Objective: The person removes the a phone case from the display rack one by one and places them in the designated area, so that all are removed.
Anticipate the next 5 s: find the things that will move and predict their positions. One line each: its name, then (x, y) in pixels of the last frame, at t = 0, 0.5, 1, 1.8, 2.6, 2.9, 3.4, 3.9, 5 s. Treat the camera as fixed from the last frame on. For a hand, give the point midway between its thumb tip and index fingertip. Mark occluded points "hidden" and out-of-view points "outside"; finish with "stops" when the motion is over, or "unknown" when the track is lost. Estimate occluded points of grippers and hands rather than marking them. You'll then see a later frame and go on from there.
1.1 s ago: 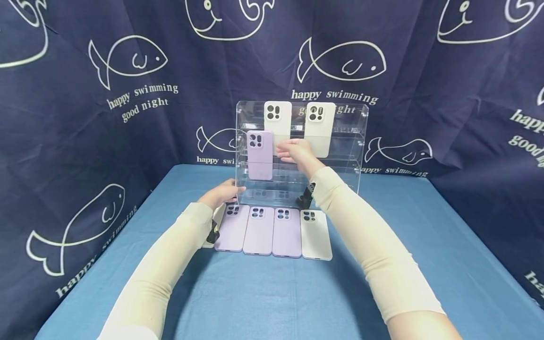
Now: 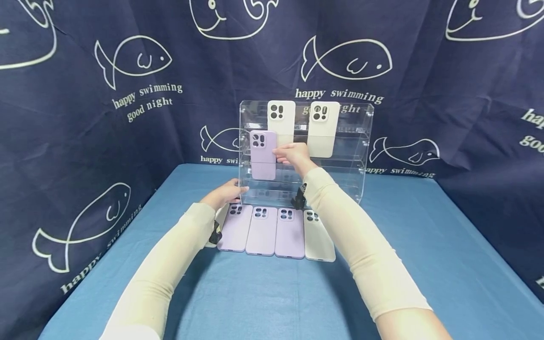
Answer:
purple phone case: (264, 155) (263, 153) (265, 148) (269, 133) (281, 136) (290, 143) (299, 153) (304, 169) (331, 199)
right hand: (279, 150) (279, 150) (281, 144) (286, 129) (298, 132) (308, 138) (318, 148) (322, 161) (349, 191)

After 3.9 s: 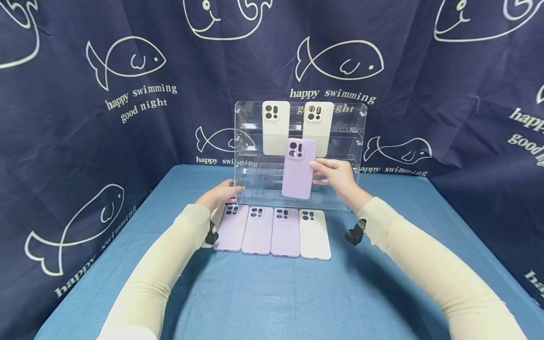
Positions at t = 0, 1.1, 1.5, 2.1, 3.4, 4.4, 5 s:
purple phone case: (298, 169) (325, 199) (333, 206) (341, 218) (342, 232) stops
right hand: (317, 161) (343, 190) (350, 199) (357, 211) (355, 226) stops

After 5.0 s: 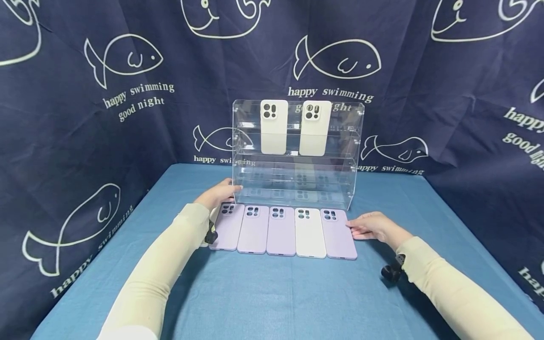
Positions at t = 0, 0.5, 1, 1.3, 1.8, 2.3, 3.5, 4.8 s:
right hand: (353, 226) (353, 222) (355, 212) (355, 205) (353, 184) (346, 150) (337, 119) (333, 120)

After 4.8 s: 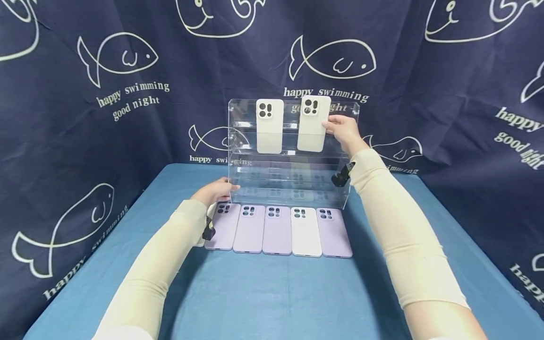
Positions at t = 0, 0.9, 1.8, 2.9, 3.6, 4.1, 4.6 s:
white phone case: (314, 124) (328, 107) (336, 136) (352, 178) (364, 209) (365, 225) (363, 230)
right hand: (329, 120) (344, 101) (351, 128) (368, 167) (379, 197) (376, 213) (373, 220)

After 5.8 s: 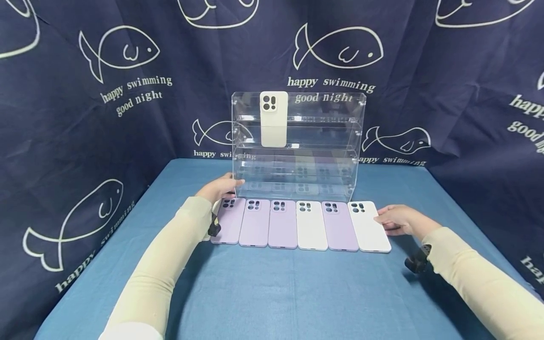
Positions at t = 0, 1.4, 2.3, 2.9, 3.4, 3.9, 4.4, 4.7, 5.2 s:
right hand: (382, 219) (377, 201) (365, 186) (355, 168) (348, 152) (334, 138) (324, 124) (318, 117) (306, 109)

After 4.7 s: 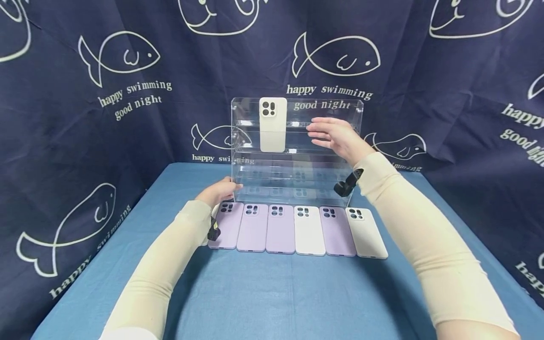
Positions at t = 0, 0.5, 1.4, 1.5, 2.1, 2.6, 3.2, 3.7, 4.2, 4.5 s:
white phone case: (273, 125) (273, 125) (273, 125) (273, 125) (272, 125) (273, 123) (280, 116) (292, 99) (315, 89) (325, 92)
right hand: (317, 122) (305, 115) (292, 113) (290, 114) (285, 124) (287, 123) (293, 115) (305, 99) (328, 88) (337, 91)

